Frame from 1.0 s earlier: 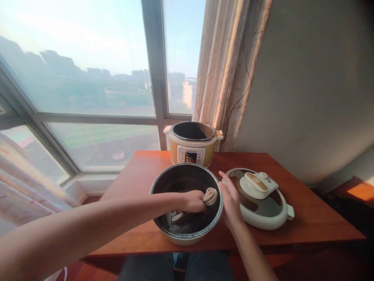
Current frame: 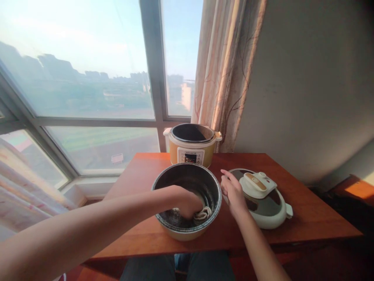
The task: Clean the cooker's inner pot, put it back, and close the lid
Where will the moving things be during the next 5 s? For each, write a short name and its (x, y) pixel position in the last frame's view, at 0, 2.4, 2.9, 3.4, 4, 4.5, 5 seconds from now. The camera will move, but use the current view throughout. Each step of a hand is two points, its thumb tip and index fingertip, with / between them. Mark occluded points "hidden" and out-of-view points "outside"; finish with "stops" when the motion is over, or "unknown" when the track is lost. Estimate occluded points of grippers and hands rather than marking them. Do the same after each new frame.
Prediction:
gray patterned towel: (196, 212) hidden hidden (188, 194) (177, 206) (181, 211) (195, 191)
right hand: (222, 177)/(220, 171) (215, 176)/(213, 170) (212, 170)/(211, 165) (220, 195)/(219, 184) stops

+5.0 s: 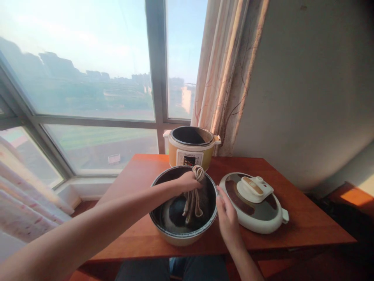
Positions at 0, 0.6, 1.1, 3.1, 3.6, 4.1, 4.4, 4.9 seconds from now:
gold inner pot with black interior: (184, 205) (178, 204) (180, 206) (178, 194) (176, 206) (176, 208) (177, 213) (179, 213)
gray patterned towel: (193, 194) (229, 179) (241, 195) (180, 198) (170, 160) (177, 168) (181, 173) (178, 216)
left hand: (201, 188)/(204, 187) (237, 197)/(238, 188) (214, 224)/(206, 214) (164, 232)/(168, 235) (149, 255)/(159, 254) (148, 261)/(159, 256) (141, 251)/(154, 253) (151, 241)/(157, 231)
right hand: (218, 197)/(217, 187) (246, 187)/(230, 175) (261, 195)/(253, 183) (167, 228)/(164, 191) (159, 162)/(163, 160) unknown

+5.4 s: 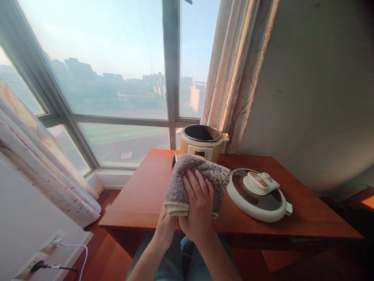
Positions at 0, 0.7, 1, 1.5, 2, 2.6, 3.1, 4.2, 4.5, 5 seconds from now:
gold inner pot with black interior: (192, 187) (189, 178) (189, 181) (188, 181) (187, 180) (187, 185) (187, 185) (188, 184) (190, 193) (189, 188)
gray patterned towel: (195, 185) (186, 148) (189, 154) (193, 190) (193, 202) (184, 153) hidden (191, 192) (192, 161) (188, 156)
left hand: (176, 202)/(179, 198) (173, 205)/(177, 216) (176, 210)/(178, 222) (178, 210)/(181, 218) (178, 202)/(181, 205) (173, 204)/(176, 212) (171, 217)/(181, 218) (176, 209)/(178, 207) (174, 208)/(181, 216) (175, 220)/(187, 216)
right hand: (182, 205)/(182, 177) (174, 150)/(177, 152) (177, 157)/(177, 149) (184, 215)/(180, 189) (182, 225)/(183, 198) (174, 153)/(175, 153) unknown

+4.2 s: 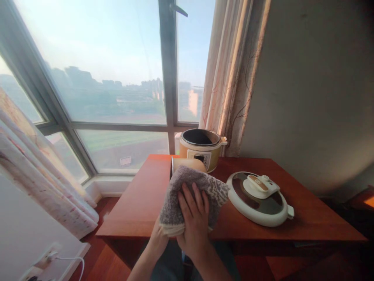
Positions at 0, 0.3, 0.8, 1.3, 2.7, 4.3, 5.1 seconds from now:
gold inner pot with black interior: (188, 190) (190, 199) (189, 194) (189, 197) (186, 184) (179, 193) (179, 186)
gray patterned towel: (191, 198) (191, 166) (187, 161) (191, 176) (183, 157) (180, 175) (181, 161)
left hand: (176, 217)/(178, 214) (174, 216)/(182, 224) (175, 228)/(188, 224) (180, 224)/(190, 230) (171, 205)/(171, 217) (161, 192)/(166, 201) (162, 208)/(166, 217)
right hand: (181, 220)/(177, 193) (178, 169)/(178, 163) (175, 161)/(176, 160) (181, 193)/(178, 169) (173, 160)/(174, 156) (166, 189)/(166, 168) (167, 160)/(169, 154)

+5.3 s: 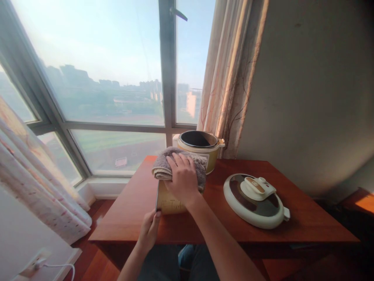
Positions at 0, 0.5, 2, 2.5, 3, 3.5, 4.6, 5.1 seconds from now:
gold inner pot with black interior: (177, 191) (179, 183) (180, 192) (179, 187) (174, 180) (159, 192) (159, 193) (162, 195)
gray patterned towel: (179, 167) (184, 207) (182, 165) (187, 184) (187, 204) (195, 199) (179, 201) (196, 186)
left hand: (160, 212)/(163, 221) (167, 204)/(171, 211) (166, 223)/(173, 227) (167, 211)/(173, 217) (167, 203)/(174, 204) (141, 209)/(144, 196) (141, 203)/(149, 195) (142, 206)/(145, 196)
right hand: (164, 174)/(167, 157) (174, 232)/(173, 206) (173, 160)/(172, 159) (179, 207)/(176, 183) (177, 231)/(179, 208) (190, 202)/(192, 191) (177, 225)/(172, 198) (196, 186)/(192, 178)

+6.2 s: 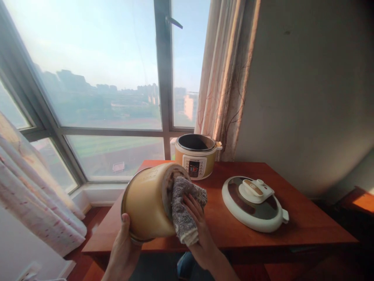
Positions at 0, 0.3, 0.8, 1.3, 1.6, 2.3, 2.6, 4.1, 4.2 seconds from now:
gold inner pot with black interior: (155, 202) (158, 202) (150, 201) (138, 199) (157, 199) (187, 200) (187, 200) (198, 130) (199, 131)
gray patterned towel: (187, 207) (198, 203) (209, 203) (191, 217) (193, 216) (194, 233) stops
left hand: (133, 212)/(136, 202) (133, 214)/(136, 202) (129, 208)/(130, 198) (134, 213)/(128, 216) (156, 222)/(150, 232) (185, 210)/(189, 200) (157, 186)/(155, 195) (177, 119)/(175, 121) (179, 119)/(177, 121)
right hand: (185, 233)/(182, 205) (198, 206)/(196, 194) (219, 188)/(210, 188) (201, 198)/(200, 196) (202, 204)/(202, 193) (221, 183)/(216, 184) (219, 183)/(216, 181) (222, 121)/(223, 118) (221, 120)/(223, 118)

